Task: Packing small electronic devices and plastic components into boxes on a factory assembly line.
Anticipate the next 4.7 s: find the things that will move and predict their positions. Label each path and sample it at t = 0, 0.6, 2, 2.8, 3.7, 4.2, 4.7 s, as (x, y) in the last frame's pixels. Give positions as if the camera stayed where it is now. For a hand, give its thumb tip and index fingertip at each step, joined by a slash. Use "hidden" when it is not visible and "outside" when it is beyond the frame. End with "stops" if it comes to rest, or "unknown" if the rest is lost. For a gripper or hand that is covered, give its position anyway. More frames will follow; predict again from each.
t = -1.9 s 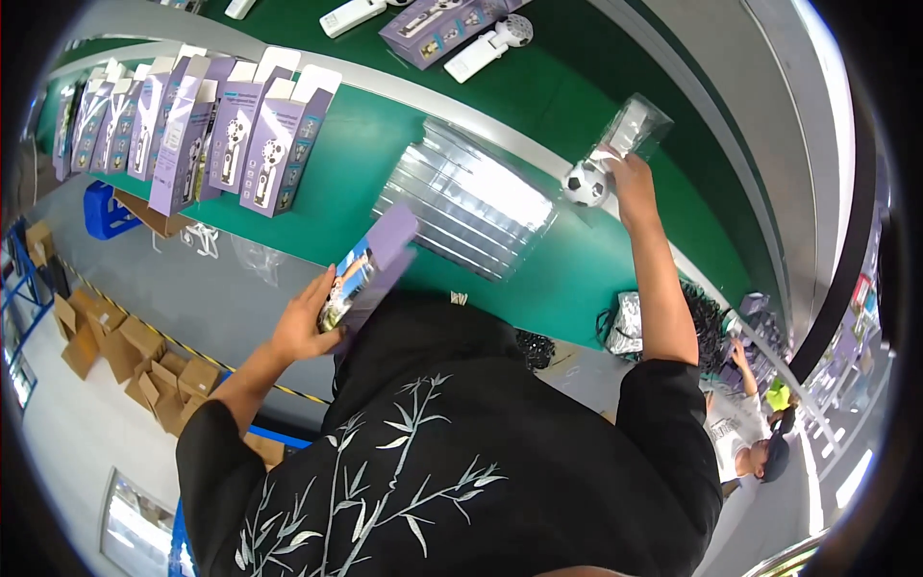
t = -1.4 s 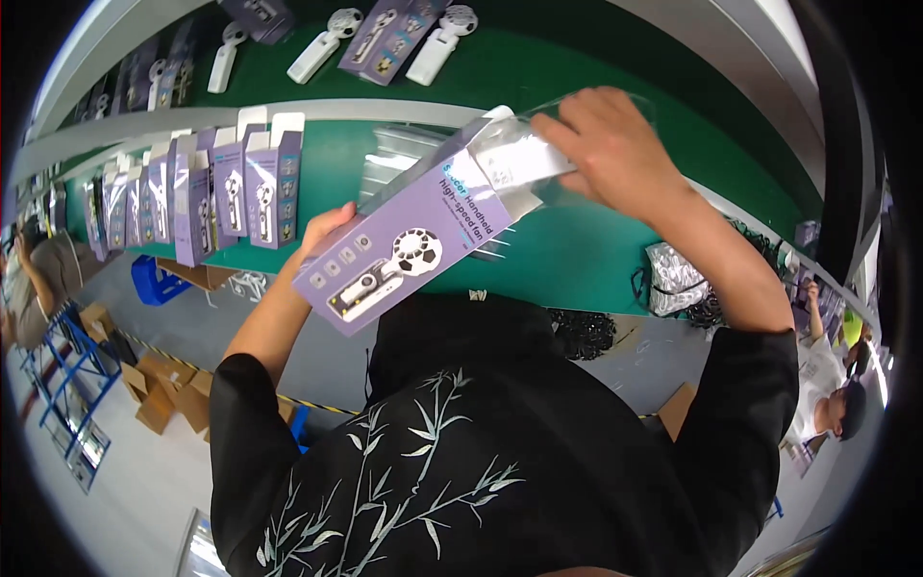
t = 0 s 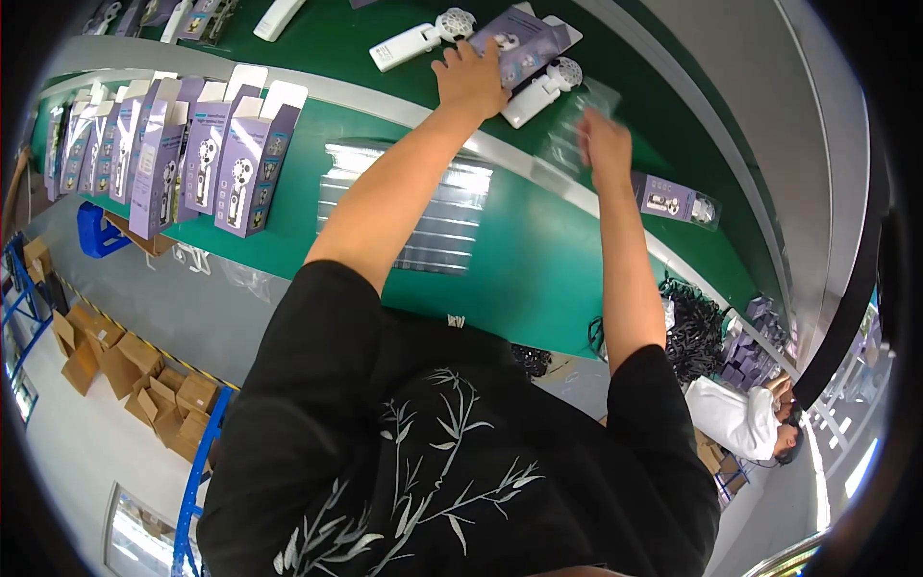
purple fan box: (519, 43) (410, 156) (690, 162) stops
purple fan box: (421, 6) (421, 6) (421, 6) outside (643, 182) (637, 197) (637, 197)
purple fan box: hidden hidden hidden (332, 28) (332, 28) (332, 28) (475, 1)
white soccer handheld fan: (541, 92) (567, 121) (718, 197) (718, 197) (718, 197) (718, 197) hidden
white soccer handheld fan: (418, 40) (418, 40) (418, 40) (547, 139) (690, 220) (733, 266) (733, 266)
clear plastic tray: (577, 133) (561, 120) (721, 201) (721, 201) (721, 201) hidden hidden
clear plastic tray: hidden hidden (559, 222) (555, 143) (694, 223) (695, 229) hidden
left hand: (510, 87)/(494, 41) (363, 209)/(388, 158) (500, 198)/(488, 188) (521, 21)/outside (489, 186)/(490, 167) (504, 186)/(492, 173) (448, 33)/(411, 0)
right hand: (588, 109)/(578, 132) (584, 137)/(581, 113) (595, 209)/(593, 241) (567, 161)/(567, 131) (645, 208)/(646, 199) (465, 224)/(461, 234) (569, 60)/(563, 65)

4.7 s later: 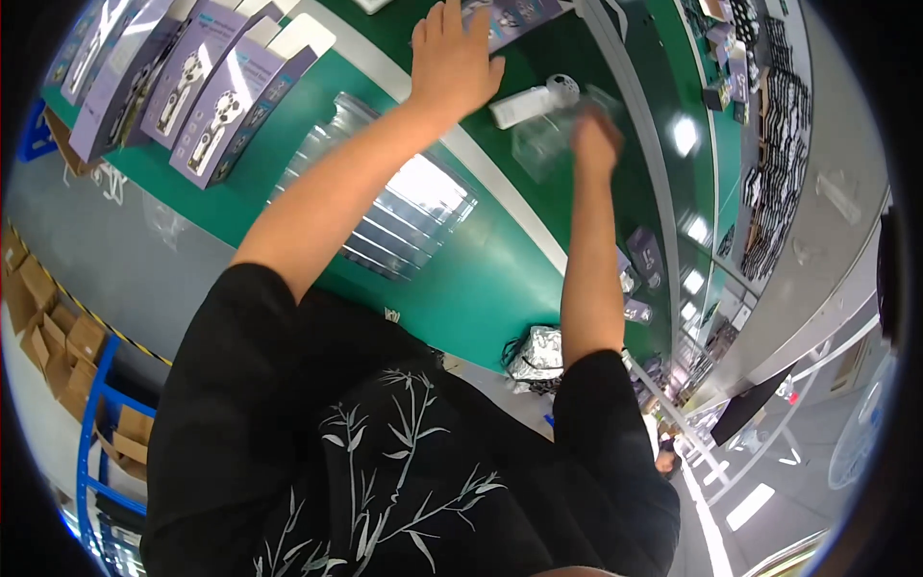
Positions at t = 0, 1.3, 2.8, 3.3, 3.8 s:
purple fan box: (512, 17) (653, 270) stops
clear plastic tray: (560, 134) (697, 317) (697, 317) (697, 317) hidden
left hand: (500, 51)/(487, 5) (466, 212)/(466, 191) (472, 208)/(467, 193) (473, 210)/(469, 195) (470, 199)/(469, 184)
right hand: (578, 111)/(569, 112) (563, 220)/(557, 216) (583, 293)/(546, 280) (661, 329)/(598, 340) (586, 275)/(537, 276)

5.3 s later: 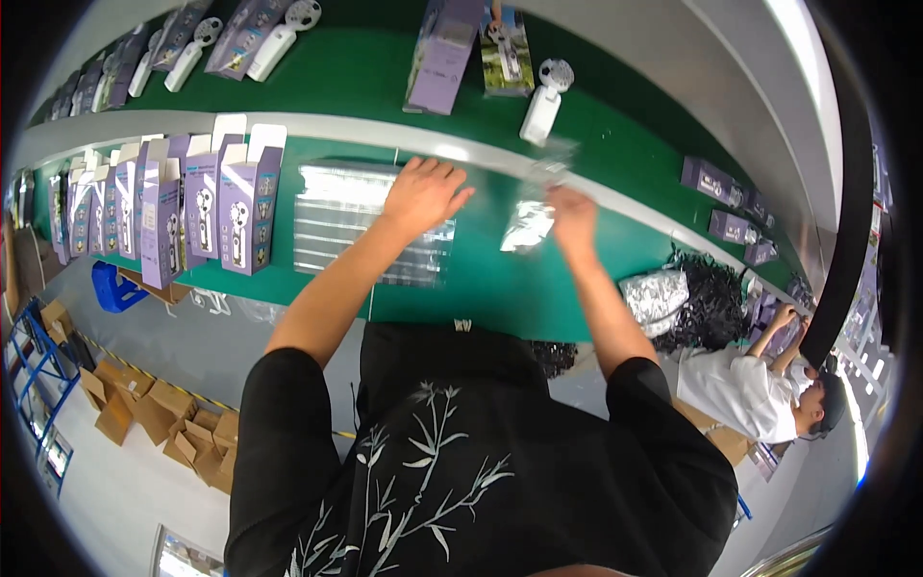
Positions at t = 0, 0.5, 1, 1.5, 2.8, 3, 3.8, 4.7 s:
purple fan box: (505, 55) (529, 65) (610, 152) (616, 163) (678, 173) stops
purple fan box: (443, 58) (443, 58) (443, 58) (443, 58) (337, 196) (333, 211) (341, 221) (618, 149)
purple fan box: (245, 36) (245, 36) (245, 36) (245, 36) (245, 36) (245, 36) (245, 36) (457, 34)
white soccer handheld fan: (545, 102) (566, 118) (695, 153) (690, 173) (708, 204) (708, 204) hidden hidden
white soccer handheld fan: (283, 39) (283, 39) (283, 39) (283, 39) (283, 39) (283, 39) (470, 59) (671, 168)
clear plastic tray: (538, 199) (575, 120) (698, 155) (700, 176) (712, 214) hidden hidden hidden
clear plastic tray: hidden hidden hidden hidden hidden (509, 181) (440, 61) (674, 168)
left hand: (470, 194)/(454, 186) (554, 91)/(508, 63) (549, 171)/(572, 137) (559, 133)/(550, 141) (311, 243)/(324, 212) (296, 268)/(325, 228) (301, 263)/(336, 227) (433, 58)/(418, 32)
right hand: (549, 183)/(543, 201) (569, 108)/(569, 99) (691, 176)/(705, 159) (686, 182)/(700, 161) (446, 226)/(454, 249) (544, 154)/(549, 189) (500, 71)/(478, 42) (489, 215)/(481, 218)

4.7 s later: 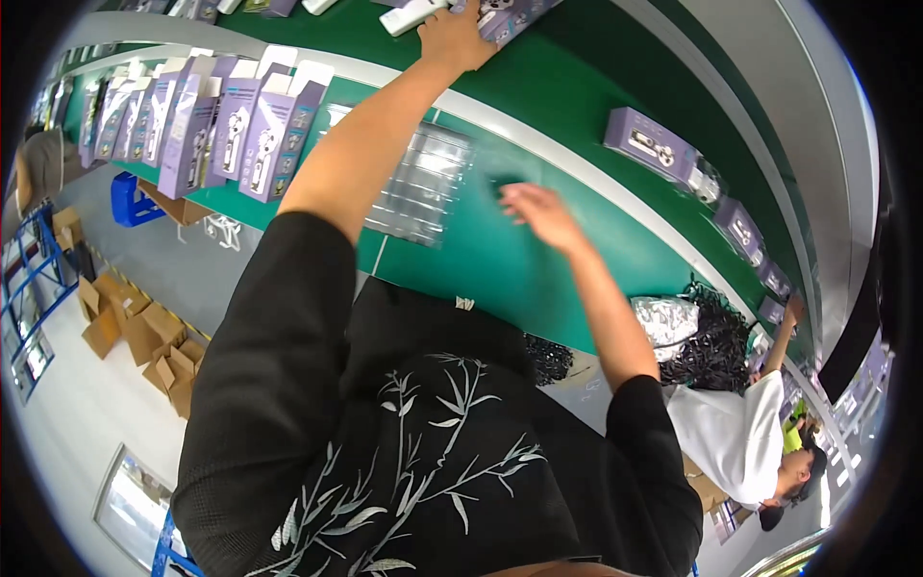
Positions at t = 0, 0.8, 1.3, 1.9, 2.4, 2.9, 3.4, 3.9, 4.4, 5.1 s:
purple fan box: (512, 16) (299, 143) (278, 132) (610, 86) (701, 128) (738, 183) stops
purple fan box: outside outside outside outside (544, 12) (378, 106) (354, 129) (348, 128) (452, 103) (668, 170)
white soccer handheld fan: (411, 14) (411, 14) (492, 43) (651, 118) (699, 146) (737, 174) (737, 174) hidden hidden hidden
white soccer handheld fan: hidden (415, 3) (415, 3) (415, 3) (415, 3) (415, 3) (415, 3) (523, 41) (552, 108) (712, 211)
clear plastic tray: hidden (493, 36) (492, 47) (652, 120) hidden hidden hidden hidden hidden hidden
clear plastic tray: hidden hidden hidden hidden hidden hidden (515, 155) (510, 36) (555, 106) (715, 214)
clear plastic tray: hidden hidden hidden hidden hidden hidden (473, 185) (503, 167) stops
left hand: (482, 29)/(472, 2) (341, 213)/(302, 159) (327, 201)/(304, 142) (548, 113)/(580, 81) (519, 48)/(514, 11) (338, 164)/(326, 102) (332, 188)/(308, 128) (336, 185)/(311, 128) (403, 143)/(427, 76) (404, 139)/(384, 100)
right hand: (511, 194)/(503, 196) (501, 1)/(499, 13) (523, 51)/(512, 27) (652, 138)/(653, 111) (723, 173)/(726, 165) (432, 183)/(430, 191) (528, 167)/(530, 192) (511, 38)/(514, 27) (569, 138)/(568, 100) (574, 174)/(572, 173)

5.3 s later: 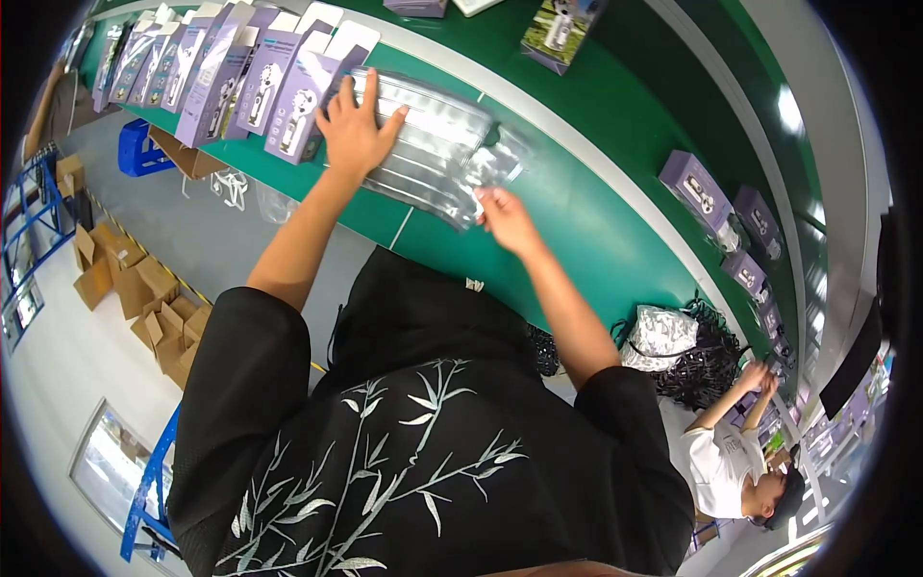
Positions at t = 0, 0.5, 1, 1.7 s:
purple fan box: (562, 32) (562, 32) (599, 44) (460, 23)
clear plastic tray: hidden (483, 171) (490, 181) (641, 103)
left hand: (400, 111)/(374, 75) (444, 96)/(428, 58) (588, 69)/(567, 16) (442, 159)/(450, 78)
right hand: (478, 189)/(476, 201) (474, 194)/(481, 208) (479, 192)/(487, 215) (669, 82)/(668, 83)

